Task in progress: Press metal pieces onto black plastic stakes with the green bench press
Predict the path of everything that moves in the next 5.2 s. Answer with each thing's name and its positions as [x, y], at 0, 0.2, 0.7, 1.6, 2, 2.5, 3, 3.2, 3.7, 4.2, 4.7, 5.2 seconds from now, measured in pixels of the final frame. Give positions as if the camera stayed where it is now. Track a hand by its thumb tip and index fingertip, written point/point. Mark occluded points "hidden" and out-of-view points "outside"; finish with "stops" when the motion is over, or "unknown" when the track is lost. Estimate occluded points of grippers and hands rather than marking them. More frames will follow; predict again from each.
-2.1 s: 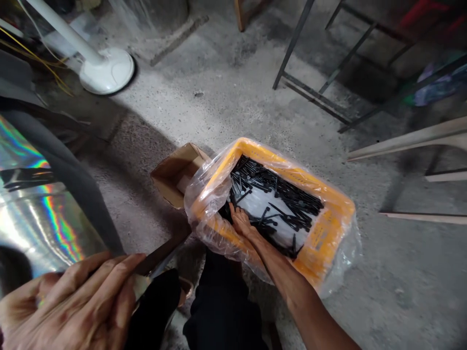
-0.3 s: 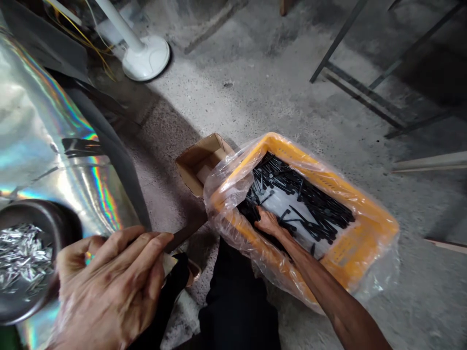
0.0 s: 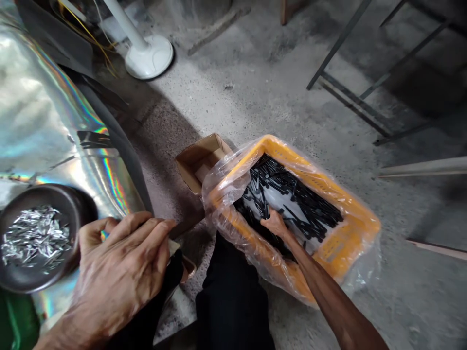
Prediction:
bunch of black plastic stakes: [266, 216] [280, 226] [347, 276] hidden hidden outside outside outside outside outside outside outside
left hand: [161, 241]/[177, 235] [162, 238]/[173, 235] [154, 254]/[157, 249] unknown

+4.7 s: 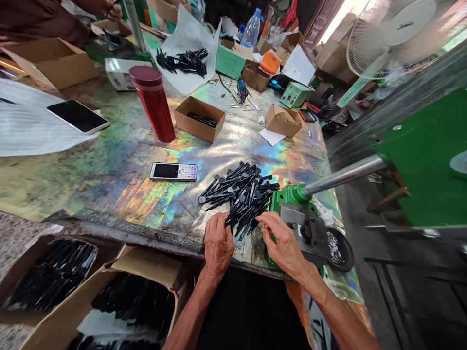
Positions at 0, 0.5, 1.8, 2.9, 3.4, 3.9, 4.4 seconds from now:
black plastic stake: hidden hidden [290, 275] [328, 295] [321, 296] [316, 297] [317, 270]
small silver metal piece: hidden hidden hidden [358, 315] [351, 315] [346, 315] [332, 282]
left hand: [225, 227]/[231, 213] [221, 231]/[228, 220] [316, 297]/[286, 265] [353, 305]/[320, 284] [347, 306]/[316, 289] [339, 307]/[313, 291] [343, 284]/[331, 279]
right hand: [267, 226]/[256, 221] [280, 261]/[274, 257] [337, 246]/[332, 245] [376, 315]/[359, 307] [363, 322]/[350, 307] [360, 324]/[345, 307] [338, 288]/[336, 281]

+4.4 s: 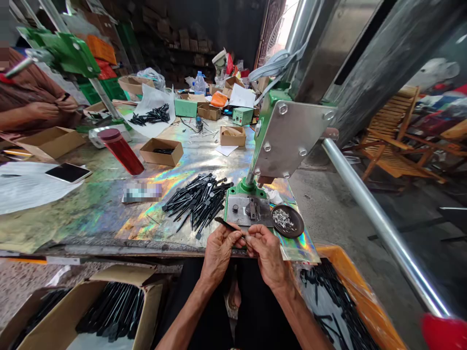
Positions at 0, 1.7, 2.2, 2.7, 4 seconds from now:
steel press lever with red knob: [384, 227] [381, 223] [334, 209] [317, 202] hidden
black plastic stake: [230, 227] [250, 199] [256, 197] [255, 198] [258, 193]
left hand: [243, 230]/[240, 231] [250, 203]/[252, 206] [252, 205]/[255, 204] stops
right hand: [246, 236]/[250, 234] [418, 258]/[368, 234] [323, 249]/[314, 250] [295, 234]/[297, 236] unknown

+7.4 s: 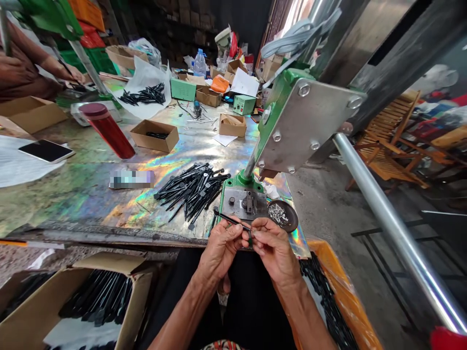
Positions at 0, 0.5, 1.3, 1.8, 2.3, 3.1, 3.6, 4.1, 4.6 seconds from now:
steel press lever with red knob: [397, 229] [397, 229] [397, 229] [397, 229] [384, 226] [323, 200] [324, 197] [341, 209] [339, 211]
black plastic stake: [233, 221] [231, 221] [242, 195] [243, 193] [249, 192] [254, 191] [256, 191] [253, 187] [211, 218]
small silver metal piece: [251, 229] [250, 232] [253, 210] hidden hidden hidden hidden hidden hidden
left hand: [245, 227]/[239, 223] [246, 229]/[241, 223] [248, 197]/[247, 197] [248, 196]/[249, 196] [245, 199]/[253, 199] [248, 200]/[253, 197] [248, 200]/[253, 197] [245, 200]/[248, 196] [201, 229]/[205, 226]
right hand: [256, 233]/[255, 225] [253, 234]/[253, 225] [260, 213]/[262, 204] [370, 220]/[358, 211] [395, 251]/[367, 219] [293, 226]/[297, 225] [292, 222]/[297, 223] [312, 247]/[315, 236] [314, 250]/[314, 238]

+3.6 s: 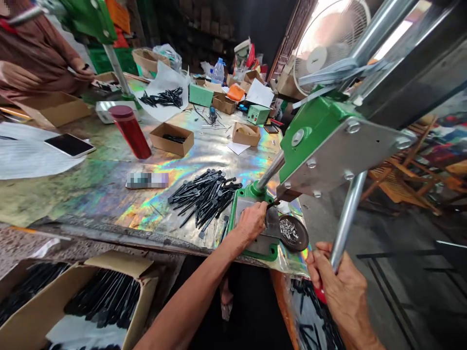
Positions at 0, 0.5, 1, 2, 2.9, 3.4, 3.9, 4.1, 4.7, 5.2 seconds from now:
steel press lever with red knob: [347, 224] [369, 242] [367, 244] [437, 272] stops
black plastic stake: [269, 205] [267, 201] [221, 228] hidden hidden hidden hidden hidden hidden hidden
black plastic stake: hidden hidden hidden hidden [225, 203] [234, 225] [254, 235] [258, 235] [255, 237] [252, 230]
left hand: [261, 214]/[265, 211] [259, 214]/[261, 210] [210, 238]/[214, 235] [229, 205]/[229, 205] [226, 198]/[223, 199] [243, 220]/[236, 224] [267, 236]/[253, 230] [272, 238]/[259, 233] [270, 244]/[260, 240] [266, 236]/[258, 235]
right hand: [313, 246]/[315, 246] [338, 278]/[335, 263] [340, 281]/[335, 265] [461, 320]/[381, 318] [291, 233]/[287, 233] [294, 230]/[292, 236] [294, 232]/[294, 233] [295, 232]/[294, 235] [288, 232]/[287, 233] [293, 230]/[292, 235]

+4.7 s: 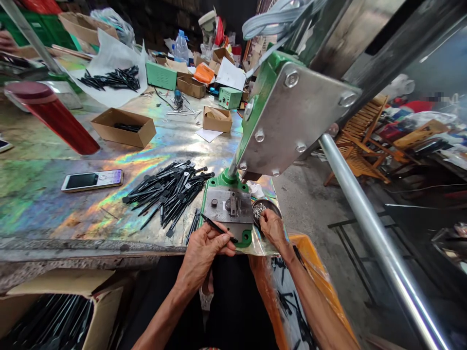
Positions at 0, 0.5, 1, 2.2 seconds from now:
black plastic stake: [219, 228] [216, 222] [232, 231] [194, 247]
small silver metal piece: hidden [263, 215] [240, 222] [217, 256]
left hand: [234, 234]/[226, 231] [231, 225]/[224, 225] [239, 251]/[241, 254] [205, 250]/[205, 248]
right hand: [262, 217]/[261, 218] [265, 215]/[265, 219] [244, 225]/[242, 227] [219, 259]/[218, 267]

